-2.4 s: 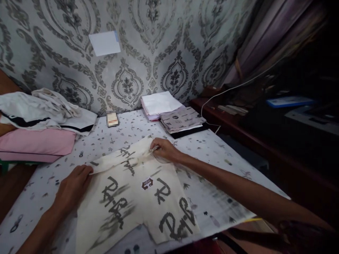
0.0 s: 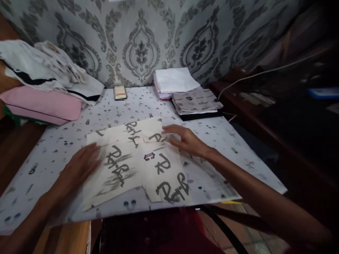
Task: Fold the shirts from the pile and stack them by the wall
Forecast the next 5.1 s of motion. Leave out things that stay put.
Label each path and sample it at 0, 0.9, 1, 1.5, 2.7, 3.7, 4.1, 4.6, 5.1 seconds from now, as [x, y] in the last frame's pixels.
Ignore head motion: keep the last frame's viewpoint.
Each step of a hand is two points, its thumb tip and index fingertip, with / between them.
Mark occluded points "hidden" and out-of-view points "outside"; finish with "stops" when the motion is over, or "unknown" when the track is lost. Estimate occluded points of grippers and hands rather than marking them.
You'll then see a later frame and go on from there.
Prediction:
cream shirt with dark lettering: [135, 162] [129, 146] [129, 147] [140, 141] [149, 142] [129, 143] [127, 144] [128, 143] [124, 145]
left hand: [96, 163]/[99, 148] [92, 154]/[92, 157] [93, 153]/[90, 154] [122, 134]/[120, 129] [165, 122]/[162, 123] [103, 146]/[102, 149] [95, 155]/[94, 156] [125, 157]/[122, 142] [112, 161]/[102, 142]
right hand: [167, 139]/[160, 134] [166, 129]/[167, 134] [163, 125]/[164, 131] [184, 132]/[178, 127] [183, 146]/[184, 151] [146, 139]/[140, 132] [142, 141]/[138, 133] [135, 148]/[130, 136] [134, 150]/[128, 136]

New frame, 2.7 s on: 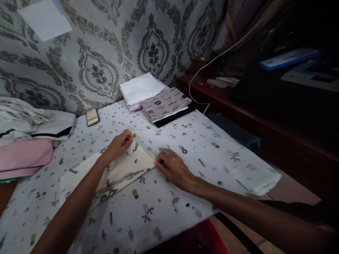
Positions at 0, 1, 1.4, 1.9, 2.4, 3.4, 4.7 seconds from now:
cream shirt with dark lettering: [118, 169] [100, 175] [99, 176] [100, 175] [97, 178] [104, 175] [111, 169]
left hand: [133, 140]/[131, 141] [68, 191]/[72, 192] [62, 204]/[64, 204] [99, 193]/[95, 175] [87, 201]/[73, 183] [81, 183]/[72, 171] [95, 151]/[93, 155]
right hand: [156, 161]/[158, 166] [116, 165]/[112, 158] [116, 167]/[112, 157] [108, 178]/[103, 165] [110, 180]/[100, 166] [107, 158]/[108, 146] [97, 200]/[101, 200]

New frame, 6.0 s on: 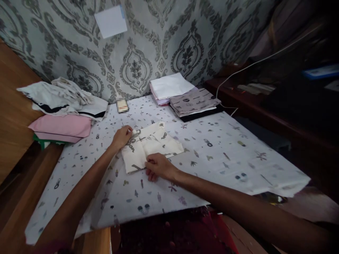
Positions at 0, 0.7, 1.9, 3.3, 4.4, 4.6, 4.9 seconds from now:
cream shirt with dark lettering: [150, 145] [146, 144] [148, 149] [150, 145] [149, 146] [152, 144] [159, 141]
left hand: [131, 132]/[133, 132] [131, 170]/[131, 165] [129, 132]/[131, 133] [121, 136]/[120, 139] [126, 152]/[122, 154] [132, 146]/[127, 147] [156, 126]/[154, 124]
right hand: [146, 166]/[149, 167] [143, 158]/[142, 158] [133, 132]/[134, 134] [122, 155]/[126, 140] [128, 143]/[126, 139] [134, 133]/[129, 133] [161, 121]/[147, 124]

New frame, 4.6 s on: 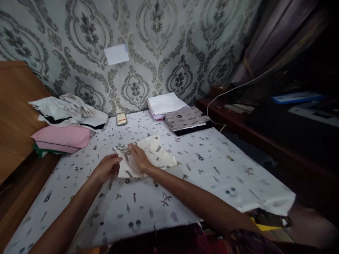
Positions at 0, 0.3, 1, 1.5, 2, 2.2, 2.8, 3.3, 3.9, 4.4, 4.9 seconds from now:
cream shirt with dark lettering: [146, 155] [152, 153] [160, 153] [161, 149] [159, 153] [155, 154] [159, 153] [154, 152] [159, 154] stops
left hand: [127, 157]/[122, 158] [149, 139]/[148, 137] [162, 143]/[158, 136] [165, 163]/[162, 149] [152, 137]/[153, 135] [155, 130]/[153, 134] [158, 131]/[156, 134] [144, 135]/[142, 139] [157, 136]/[161, 137] [157, 134]/[157, 129] [184, 193]/[186, 173]
right hand: [129, 145]/[125, 144] [156, 134]/[143, 136] [159, 133]/[159, 129] [161, 138]/[160, 131] [164, 139]/[161, 133] [157, 150]/[152, 147] [151, 166]/[147, 155] [144, 156]/[146, 144] [144, 162]/[145, 146] [154, 179]/[150, 165] [174, 144]/[170, 142]

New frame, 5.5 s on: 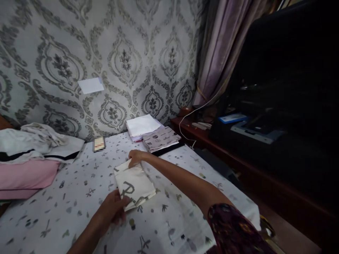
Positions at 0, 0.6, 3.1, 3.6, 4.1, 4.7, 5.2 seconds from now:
cream shirt with dark lettering: [135, 185] [155, 140] hidden [160, 138] stops
pink polo shirt: [24, 179] [24, 179] outside [114, 179] [113, 183] [105, 185] [108, 183]
green shirt: outside outside outside [66, 201] [49, 194] [26, 178] [14, 183]
left hand: [132, 196]/[127, 197] [147, 135]/[144, 135] outside [37, 171]/[41, 166] outside [34, 172]/[28, 170] [89, 190]/[88, 191]
right hand: [130, 167]/[130, 162] [169, 131]/[172, 130] unknown

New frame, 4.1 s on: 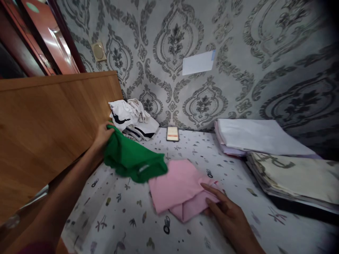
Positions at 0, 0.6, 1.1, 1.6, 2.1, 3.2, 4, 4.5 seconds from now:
pink polo shirt: [181, 188] [183, 184] [202, 209] outside outside [192, 232] [191, 222] [198, 245]
green shirt: [131, 159] [123, 139] [119, 141] stops
left hand: [112, 130]/[115, 126] [127, 137]/[124, 134] [170, 189]/[167, 188] [142, 200]/[142, 193] [154, 201]/[148, 203] [143, 162]/[142, 162] [142, 160]/[139, 149] [154, 225]/[154, 213]
right hand: [205, 196]/[200, 184] [205, 195]/[201, 181] [209, 195]/[209, 180] [273, 238]/[269, 210] [244, 229]/[228, 218] [232, 198]/[229, 200] [245, 199]/[244, 187] outside

